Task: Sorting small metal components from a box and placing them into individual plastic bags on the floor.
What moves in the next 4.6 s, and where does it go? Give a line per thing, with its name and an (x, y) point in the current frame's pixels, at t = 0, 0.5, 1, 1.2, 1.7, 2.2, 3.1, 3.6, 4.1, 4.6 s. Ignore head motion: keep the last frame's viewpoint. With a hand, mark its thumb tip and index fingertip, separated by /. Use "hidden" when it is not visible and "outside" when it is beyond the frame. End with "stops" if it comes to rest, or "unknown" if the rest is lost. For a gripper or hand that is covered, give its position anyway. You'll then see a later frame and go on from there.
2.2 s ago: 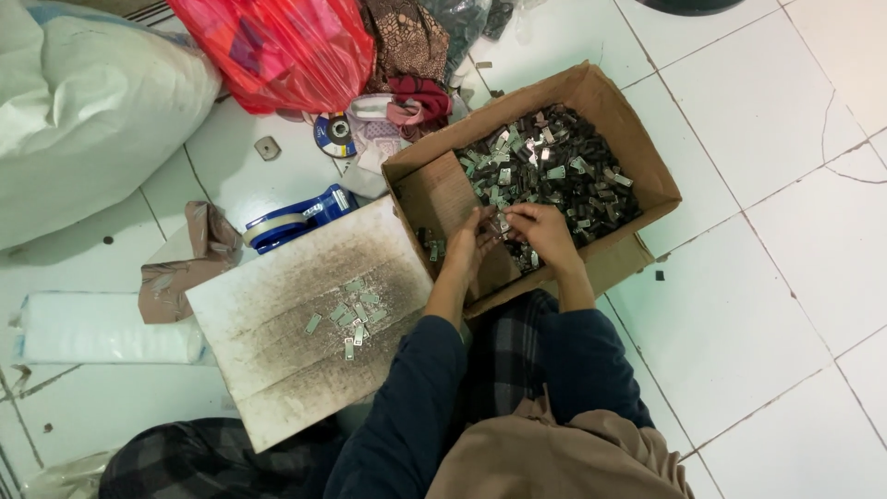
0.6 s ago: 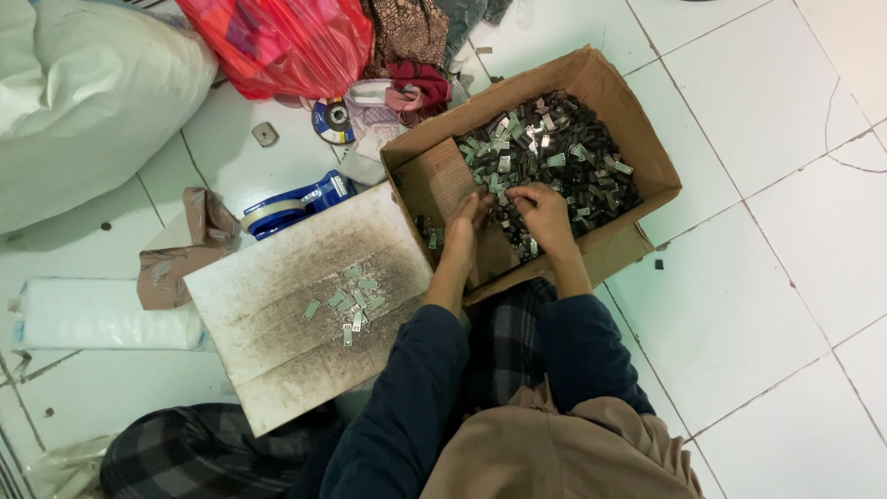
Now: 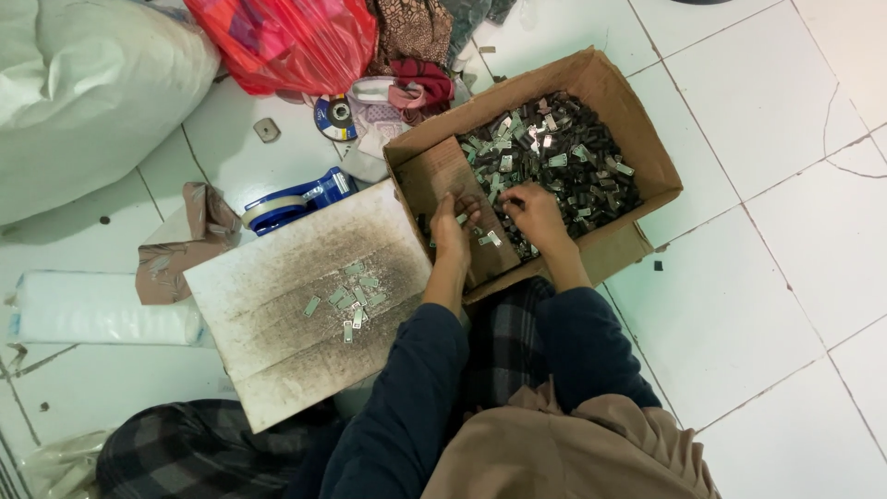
left hand: (446, 193)/(460, 187) (449, 187)/(463, 185) (452, 182)/(465, 183) (453, 183)/(469, 180) (450, 184)/(465, 182) (449, 184)/(465, 181) (435, 180)/(449, 178) (452, 184)/(467, 188) (443, 184)/(463, 182) (431, 181)/(455, 176)
right hand: (504, 208)/(499, 198) (506, 193)/(502, 193) (520, 191)/(518, 181) (522, 190)/(520, 180) (502, 210)/(489, 198) (508, 187)/(500, 185) (495, 234)/(501, 210) (485, 203)/(482, 196) (501, 207)/(501, 202) (486, 206)/(482, 195)

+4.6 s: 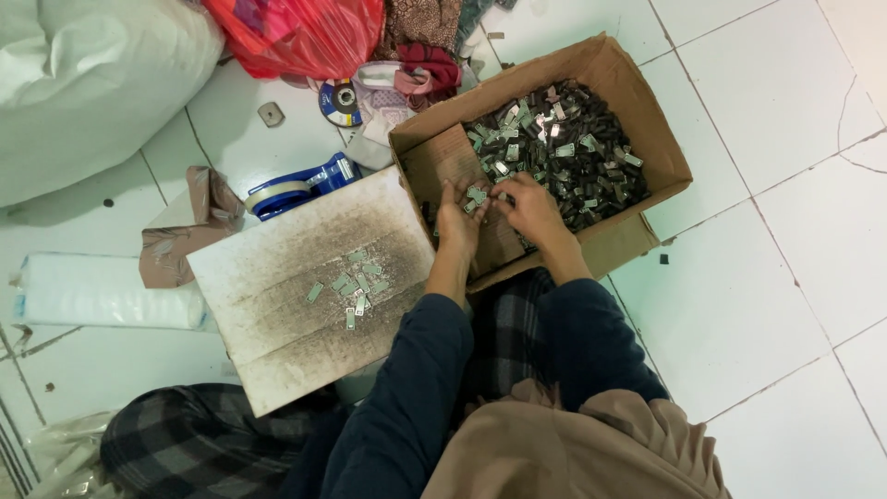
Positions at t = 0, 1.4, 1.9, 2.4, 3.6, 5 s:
handful of small metal plates: (475, 200) (475, 193) (374, 275) hidden hidden hidden
left hand: (441, 178)/(465, 174) (436, 173)/(466, 163) (326, 273)/(355, 238) (473, 189)/(501, 181) (441, 173)/(470, 166) (432, 172)/(474, 161)
right hand: (497, 204)/(492, 194) (504, 186)/(506, 183) (398, 259)/(393, 256) (517, 194)/(514, 183) (510, 185)/(507, 177) (492, 207)/(487, 191)

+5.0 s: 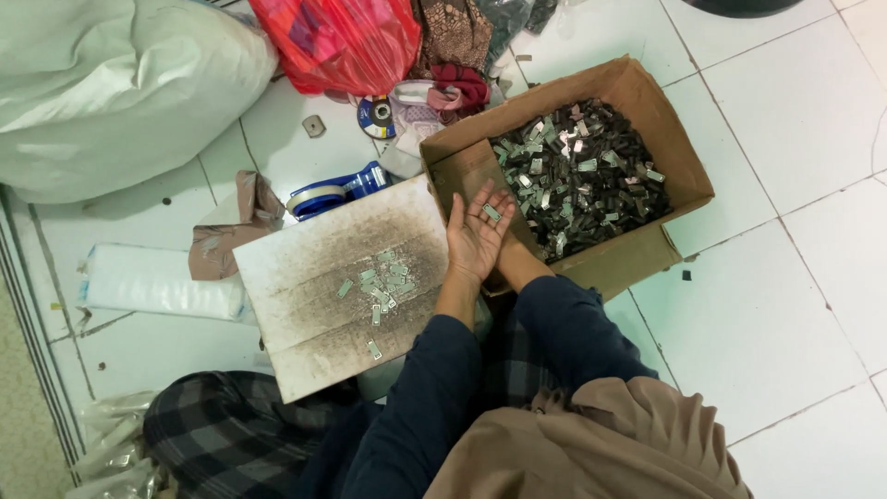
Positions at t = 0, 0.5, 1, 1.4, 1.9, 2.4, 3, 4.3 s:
left hand: (451, 192)/(490, 181) (445, 195)/(484, 182) (449, 195)/(485, 190) (452, 195)/(486, 194) (458, 194)/(491, 196) (458, 197)/(491, 200) (460, 200)/(493, 204) (459, 194)/(490, 196)
right hand: (509, 226)/(504, 210) (494, 222)/(490, 206) (532, 225)/(529, 206) (529, 216)/(528, 203) (533, 197)/(528, 191) (536, 209)/(536, 202) (540, 205)/(530, 194) (533, 213)/(530, 203)

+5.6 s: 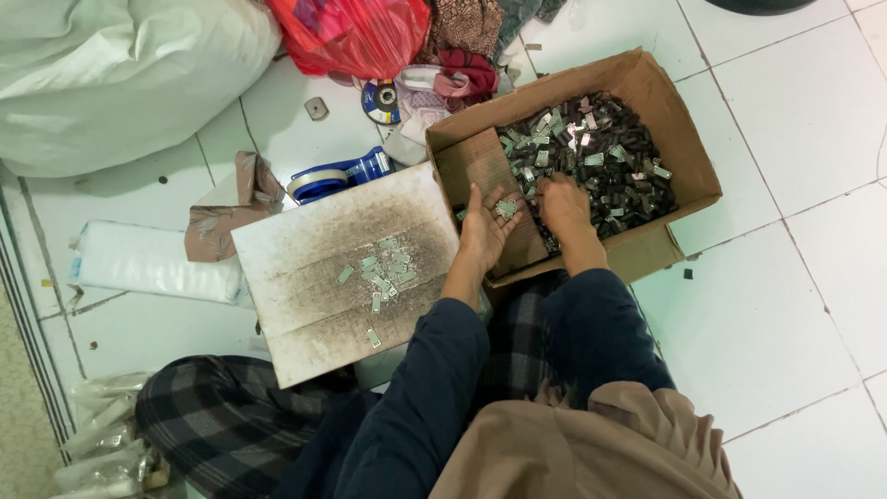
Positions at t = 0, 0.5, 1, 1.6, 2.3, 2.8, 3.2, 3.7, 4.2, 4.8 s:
handful of small metal plates: (506, 209) (506, 207) (505, 206) (512, 208) (495, 217) (376, 274) hidden hidden hidden hidden
left hand: (467, 182)/(500, 185) (467, 181)/(500, 183) (468, 181)/(499, 184) (473, 183)/(504, 186) (466, 199)/(494, 191) (373, 312)/(371, 287) (372, 310)/(370, 303) (379, 264)/(348, 238) (372, 268)/(367, 239) (530, 206)/(541, 176)
right hand: (543, 199)/(539, 192) (541, 183)/(548, 186) (536, 205)/(538, 198) (542, 191)/(541, 185) (510, 215)/(502, 203) (418, 267)/(406, 257) (389, 279)/(389, 272) (387, 269)/(406, 226) (384, 274)/(399, 233) (562, 180)/(554, 166)

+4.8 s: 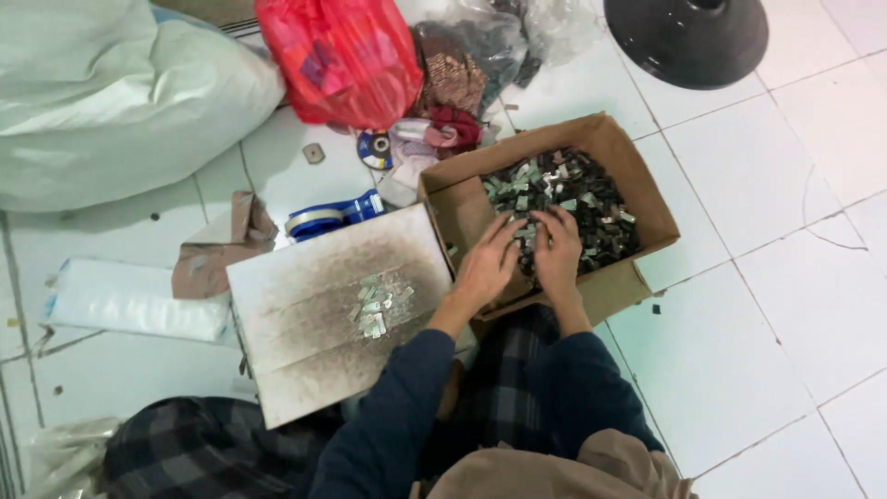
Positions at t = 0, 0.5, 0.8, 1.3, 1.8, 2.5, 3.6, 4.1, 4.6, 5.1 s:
left hand: (516, 245)/(525, 218) (500, 221)/(501, 213) (499, 219)/(500, 213) (483, 203)/(486, 210) (473, 209)/(483, 211) (467, 207)/(479, 210) (469, 204)/(481, 208) stops
right hand: (543, 222)/(534, 210) (523, 201)/(520, 186) (520, 196)/(518, 191) (525, 204)/(523, 182) (512, 205)/(511, 197) (516, 197)/(509, 184) (514, 190)/(512, 185) (515, 205)/(512, 189) (517, 189)/(518, 186) (520, 197)/(519, 189)

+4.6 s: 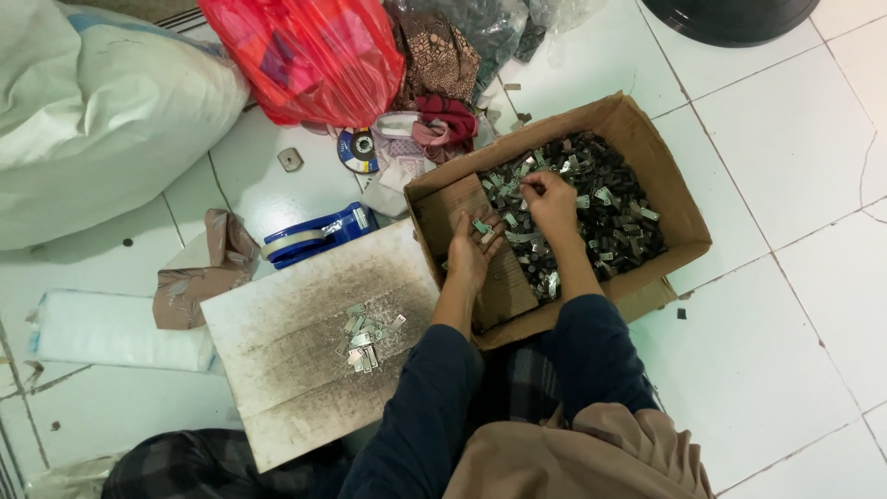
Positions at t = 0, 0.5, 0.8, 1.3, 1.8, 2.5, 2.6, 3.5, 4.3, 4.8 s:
handful of small metal plates: (481, 227) (483, 226) (481, 228) (480, 228) (486, 230) (487, 225) (487, 225) (379, 315) hidden hidden
left hand: (461, 210)/(483, 207) (462, 210)/(485, 206) (461, 210)/(482, 209) (463, 211)/(482, 206) (462, 210)/(483, 209) (461, 206)/(481, 201) (460, 206)/(481, 201) (357, 312)/(387, 287) (256, 329)/(236, 323) (204, 363)/(204, 364)
right hand: (520, 188)/(522, 184) (525, 195)/(524, 185) (521, 200)/(522, 194) (511, 205)/(512, 197) (517, 220)/(518, 215) (518, 217)/(516, 210) (527, 219)/(522, 205) (412, 287)/(399, 277) (280, 372)/(265, 370) (233, 354)/(230, 352)

